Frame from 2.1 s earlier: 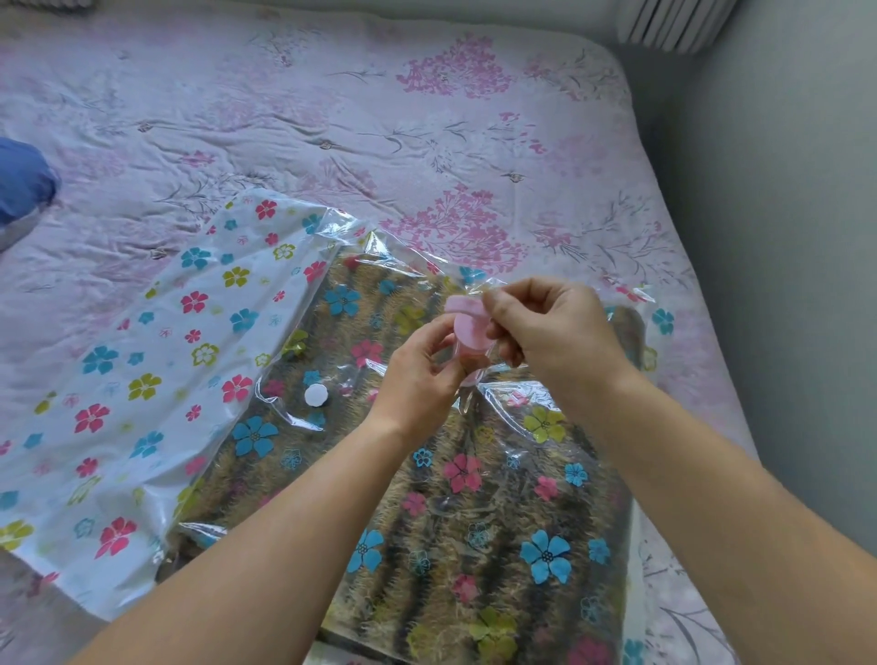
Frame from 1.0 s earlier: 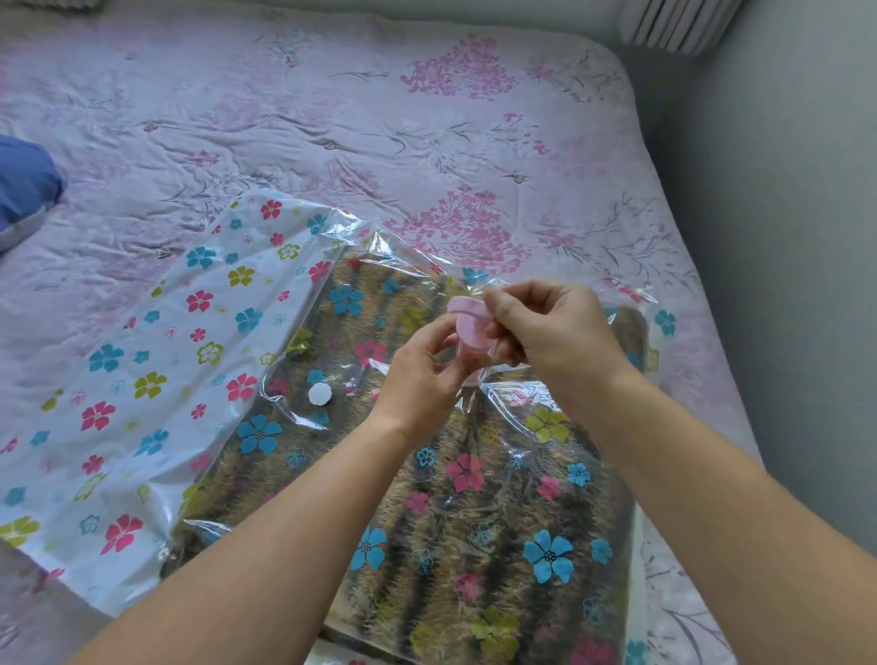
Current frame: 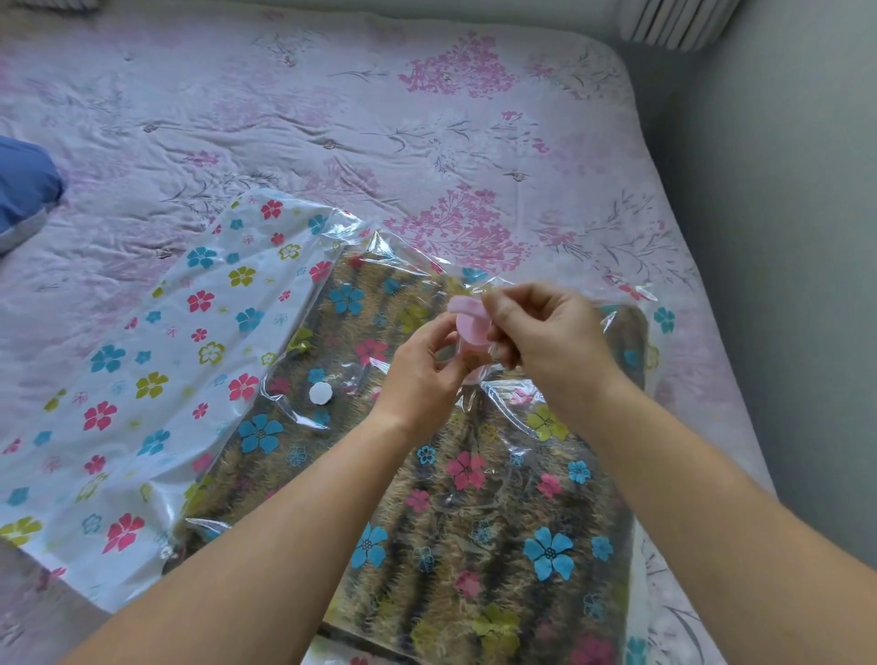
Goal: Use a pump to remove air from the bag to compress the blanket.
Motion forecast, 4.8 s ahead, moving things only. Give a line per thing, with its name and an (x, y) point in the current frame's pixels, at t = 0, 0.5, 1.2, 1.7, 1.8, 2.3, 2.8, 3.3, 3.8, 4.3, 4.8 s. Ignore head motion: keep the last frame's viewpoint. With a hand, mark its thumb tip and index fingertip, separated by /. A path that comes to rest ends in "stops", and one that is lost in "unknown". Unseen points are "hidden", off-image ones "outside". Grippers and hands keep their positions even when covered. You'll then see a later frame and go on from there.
pink hand pump: (473, 332) (480, 326) (475, 333) (476, 333) (478, 331) (475, 338) (477, 333) (488, 324) (493, 317) stops
left hand: (482, 345)/(483, 319) (486, 343)/(483, 310) (484, 344)/(484, 319) (484, 342)/(484, 319) (483, 344)/(483, 317) (482, 348)/(482, 327) (482, 344)/(484, 319) (488, 344)/(486, 306) stops
right hand: (492, 296)/(486, 313) (501, 273)/(495, 288) (495, 302)/(491, 318) (497, 300)/(494, 316) (497, 293)/(494, 311) (497, 310)/(492, 326) (493, 298)/(490, 313) (514, 250)/(508, 272) (561, 186)/(550, 212) (593, 162)/(579, 189) (579, 177)/(567, 206)

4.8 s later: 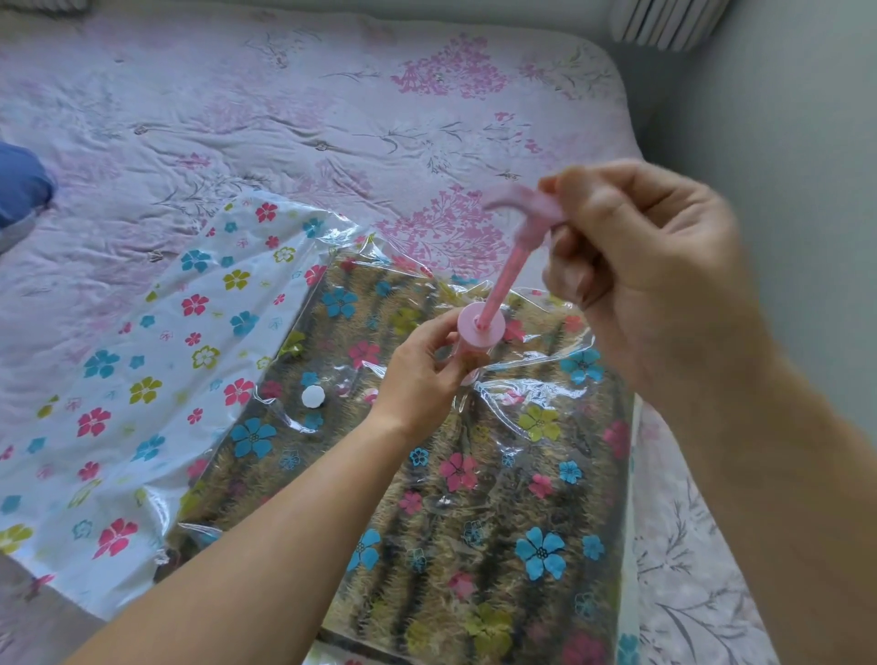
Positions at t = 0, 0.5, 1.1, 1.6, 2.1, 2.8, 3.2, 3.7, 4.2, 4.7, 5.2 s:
right hand: (559, 182)/(548, 211) (518, 230)/(512, 257) (541, 184)/(531, 212) (505, 238)/(502, 264) (491, 284)/(488, 305) (514, 217)/(511, 243) (490, 303)/(485, 319) (491, 298)/(487, 316) (499, 284)/(492, 302) (512, 251)/(506, 272) (560, 183)/(550, 211)

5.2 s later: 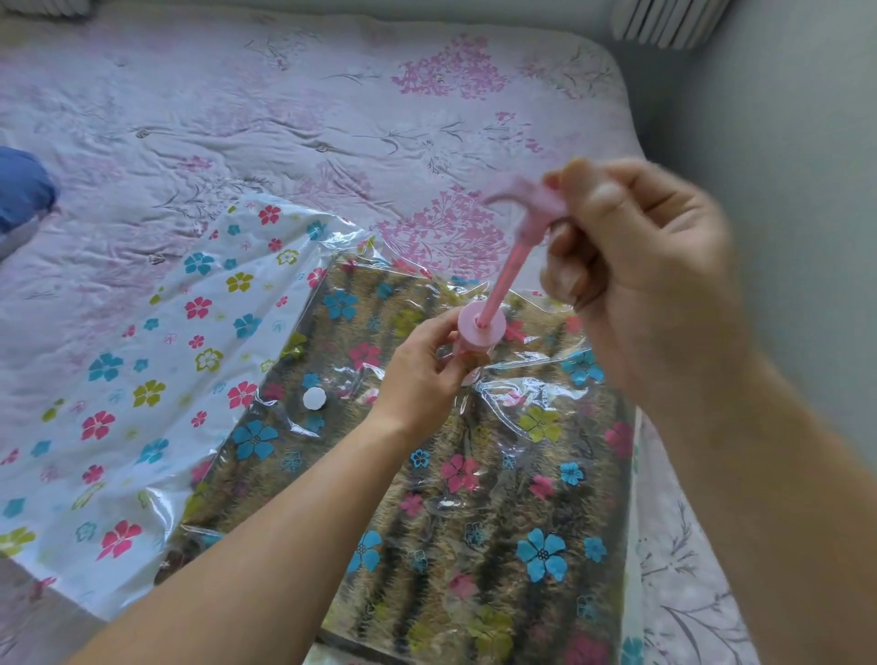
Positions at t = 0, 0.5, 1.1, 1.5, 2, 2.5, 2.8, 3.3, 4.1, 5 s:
pink hand pump: (482, 322) (480, 324) (481, 320) (475, 328) (471, 337) (471, 339) (479, 323) (476, 325) (476, 325) (470, 331)
right hand: (558, 181)/(548, 209) (560, 182)/(545, 215) (570, 163)/(556, 193) (496, 272)/(494, 295) (494, 300)/(490, 319) (494, 303)/(490, 322) (559, 167)/(542, 201) (521, 213)/(516, 243) (552, 184)/(537, 212) (454, 332)/(478, 303)

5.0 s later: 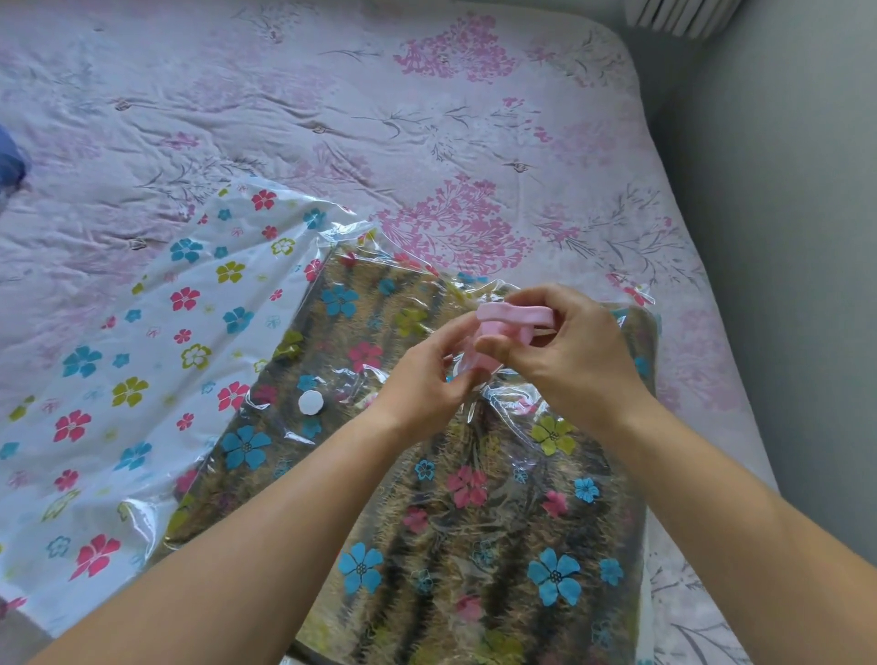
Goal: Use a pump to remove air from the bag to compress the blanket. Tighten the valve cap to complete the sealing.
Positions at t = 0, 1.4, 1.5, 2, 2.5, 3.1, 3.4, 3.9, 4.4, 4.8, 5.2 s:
pink hand pump: (493, 341) (496, 323) (498, 321) (403, 333) (161, 401) outside outside outside stops
white round valve cap: (311, 402) (311, 402) (311, 402) (311, 402) (311, 402) (311, 402) (311, 402) (311, 402) (311, 409) (416, 387) (471, 371)
left hand: (486, 366)/(488, 322) (506, 366)/(487, 330) (505, 366)/(489, 327) (381, 360)/(381, 310) (143, 368)/(169, 378) outside outside (40, 346)/(47, 344) (272, 380)/(282, 381) (345, 389)/(345, 378) (437, 381)/(433, 361)
right hand: (474, 341)/(500, 309) (469, 335)/(495, 273) (478, 324)/(495, 268) (455, 237)/(395, 304) (147, 431)/(172, 382) outside outside (83, 376)/(78, 376) (288, 425)/(300, 387) (404, 393)/(409, 379) (465, 379)/(473, 357)

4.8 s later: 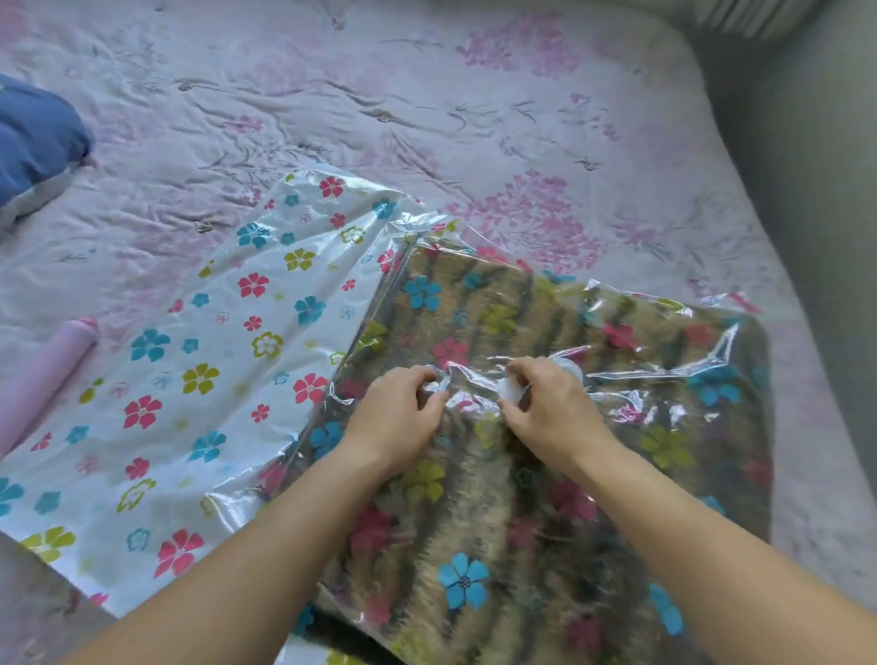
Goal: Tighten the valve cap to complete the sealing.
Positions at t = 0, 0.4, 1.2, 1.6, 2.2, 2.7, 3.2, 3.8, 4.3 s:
white round valve cap: (511, 389) (563, 375) stops
left hand: (443, 387)/(437, 376) (535, 384)/(525, 362) (537, 395)/(526, 362) (538, 394)/(527, 361) (537, 394)/(527, 362) (537, 394)/(527, 363) (536, 394)/(527, 363) (535, 402)/(525, 367) (524, 429)/(505, 383)
right hand: (503, 395)/(505, 380) (561, 383)/(567, 360) (568, 382)/(566, 359) (554, 381)/(579, 376) (560, 384)/(561, 365) (558, 384)/(561, 353) (555, 381)/(587, 383) (556, 376)/(570, 369) (553, 372)/(579, 372)

